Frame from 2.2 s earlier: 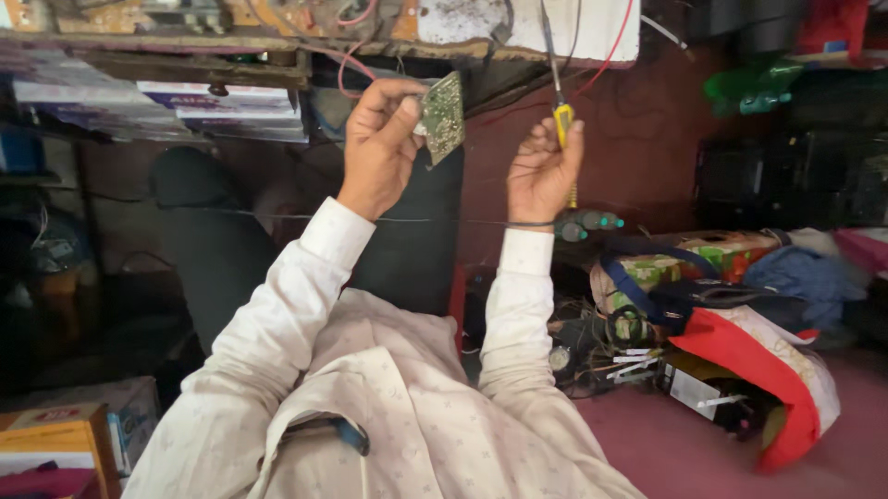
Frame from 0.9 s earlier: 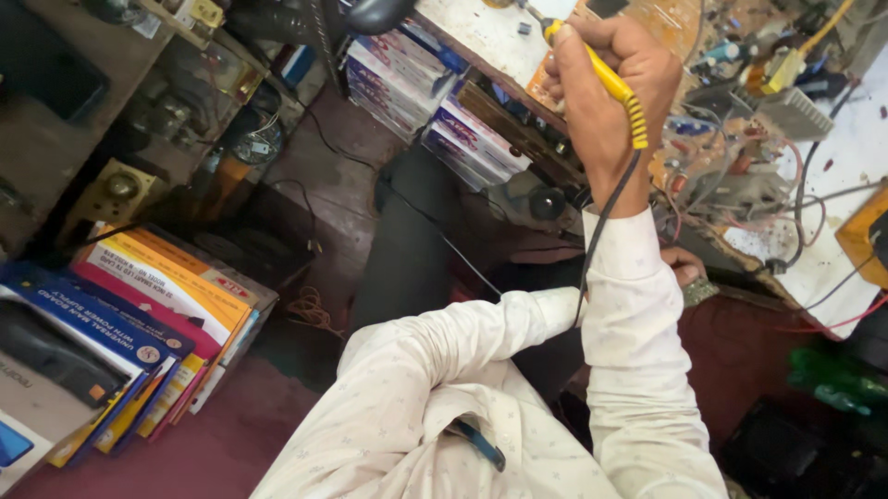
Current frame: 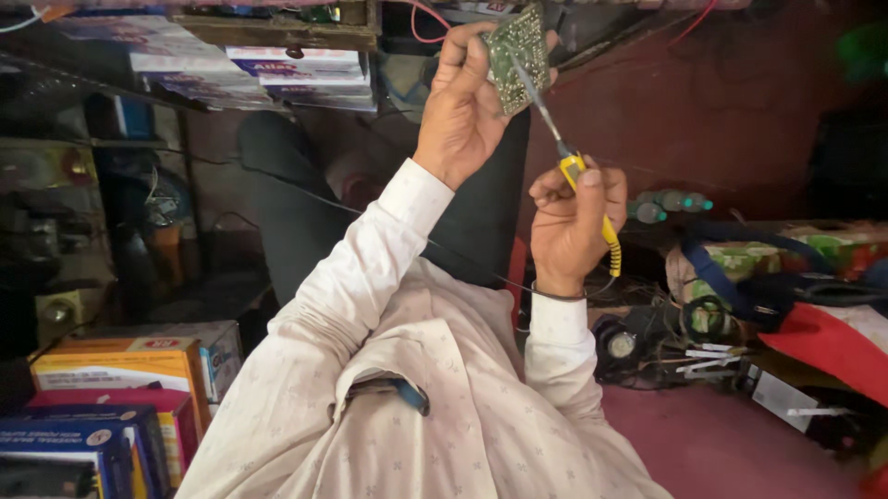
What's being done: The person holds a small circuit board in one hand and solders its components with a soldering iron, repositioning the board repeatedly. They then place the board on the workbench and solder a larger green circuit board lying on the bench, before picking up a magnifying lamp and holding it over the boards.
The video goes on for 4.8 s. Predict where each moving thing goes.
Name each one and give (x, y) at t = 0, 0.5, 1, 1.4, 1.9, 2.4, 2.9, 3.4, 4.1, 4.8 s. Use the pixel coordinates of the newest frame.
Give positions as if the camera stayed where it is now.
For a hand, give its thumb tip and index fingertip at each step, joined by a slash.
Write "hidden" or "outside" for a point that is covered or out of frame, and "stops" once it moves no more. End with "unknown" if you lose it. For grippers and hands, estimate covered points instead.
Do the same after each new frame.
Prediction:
yellow-handled soldering iron: (572, 168) (563, 167) (569, 167) (570, 168) (570, 163) (566, 160) (567, 156) (564, 155) (579, 149) (571, 152)
small green circuit board: (518, 60) (526, 54) (526, 55) (522, 57) (521, 65) (511, 73) (508, 75) (502, 77) (492, 88) (496, 83)
left hand: (470, 46)/(491, 34) (485, 48)/(492, 36) (486, 50)/(492, 35) (480, 41)/(489, 39) (467, 34)/(495, 30) (469, 29)/(498, 34) (472, 27)/(496, 32) (468, 24)/(495, 33) (477, 26)/(490, 40) (478, 29)/(501, 37)
right hand: (592, 176)/(585, 169) (577, 178)/(580, 166) (588, 178)/(587, 168) (595, 173)/(584, 168) (597, 167)/(581, 166) (591, 167)/(580, 160) (594, 162)/(582, 157) (586, 163)/(580, 151) (605, 150)/(590, 145) (597, 156)/(587, 150)

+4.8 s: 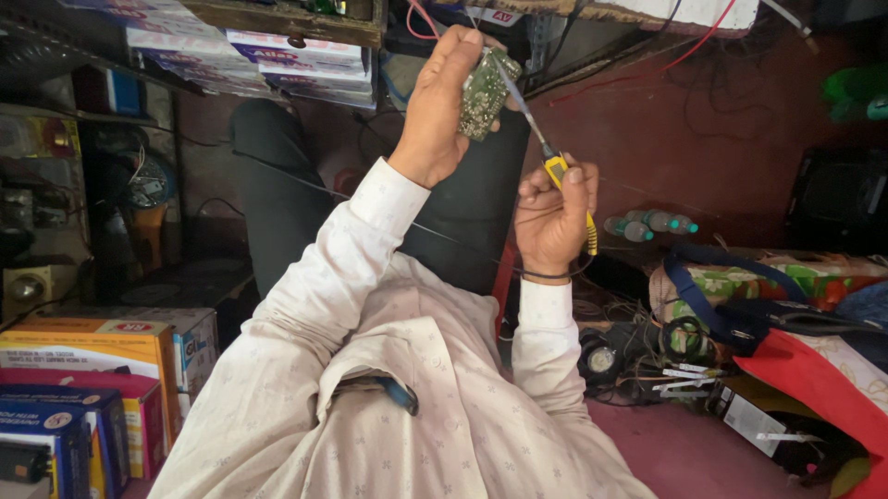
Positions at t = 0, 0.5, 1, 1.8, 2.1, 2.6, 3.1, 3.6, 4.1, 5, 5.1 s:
yellow-handled soldering iron: (555, 168) (552, 167) (550, 169) (643, 116) (670, 92) (580, 182) (562, 181) (558, 180) (547, 183) (542, 186) (540, 185)
small green circuit board: (486, 93) (490, 91) (491, 96) (493, 91) (504, 83) (503, 93) (503, 91) stops
right hand: (580, 173)/(570, 166) (575, 173)/(563, 167) (573, 173)/(556, 166) (664, 128)/(638, 117) (687, 108)/(670, 94) (603, 195)/(601, 180) (576, 196)/(580, 182) (571, 195)/(576, 181) (550, 196)/(561, 184) (543, 198)/(555, 186) (540, 198)/(553, 184)

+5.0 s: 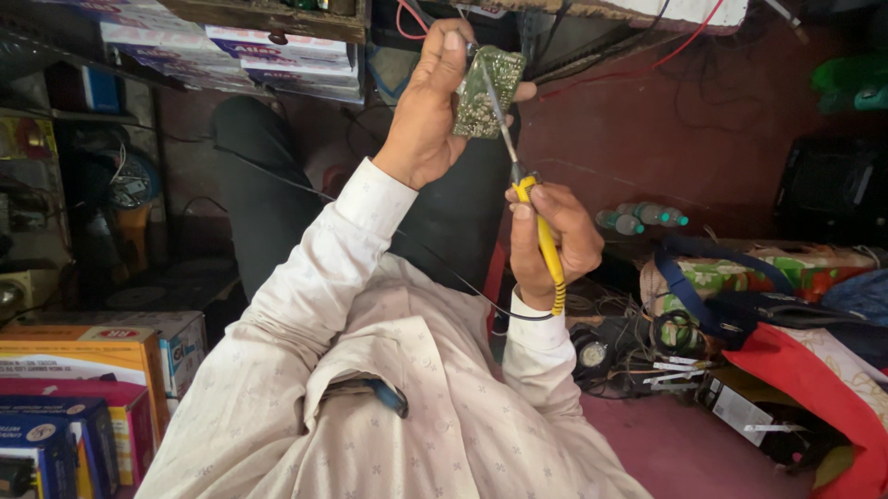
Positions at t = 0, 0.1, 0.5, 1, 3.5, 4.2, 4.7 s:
yellow-handled soldering iron: (524, 190) (522, 190) (520, 192) (505, 195) (545, 116) (508, 114) (470, 108)
small green circuit board: (487, 91) (488, 91) (489, 93) (485, 92) (394, 44) stops
right hand: (526, 202)/(538, 191) (522, 203)/(535, 189) (519, 204)/(532, 190) (499, 205)/(508, 192) (534, 173)/(540, 122) (465, 148)/(474, 121) (437, 175)/(446, 116)

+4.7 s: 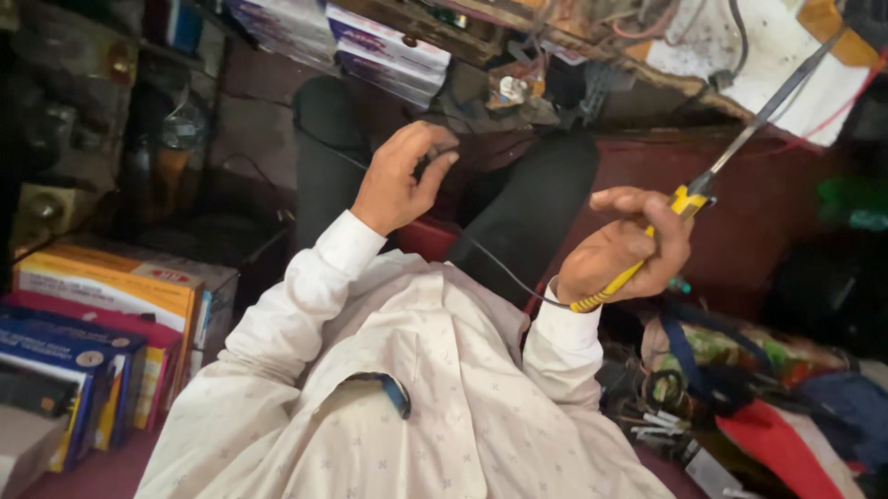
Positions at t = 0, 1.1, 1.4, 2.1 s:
yellow-handled soldering iron: (687, 204) (601, 142) (597, 136) (597, 119)
left hand: (454, 159)/(450, 142) (507, 41)/outside (526, 50)/(551, 4) (550, 53)/(563, 20)
right hand: (639, 248)/(652, 200) (525, 126)/(581, 125) (545, 117)/(576, 116) (531, 102)/(579, 98)

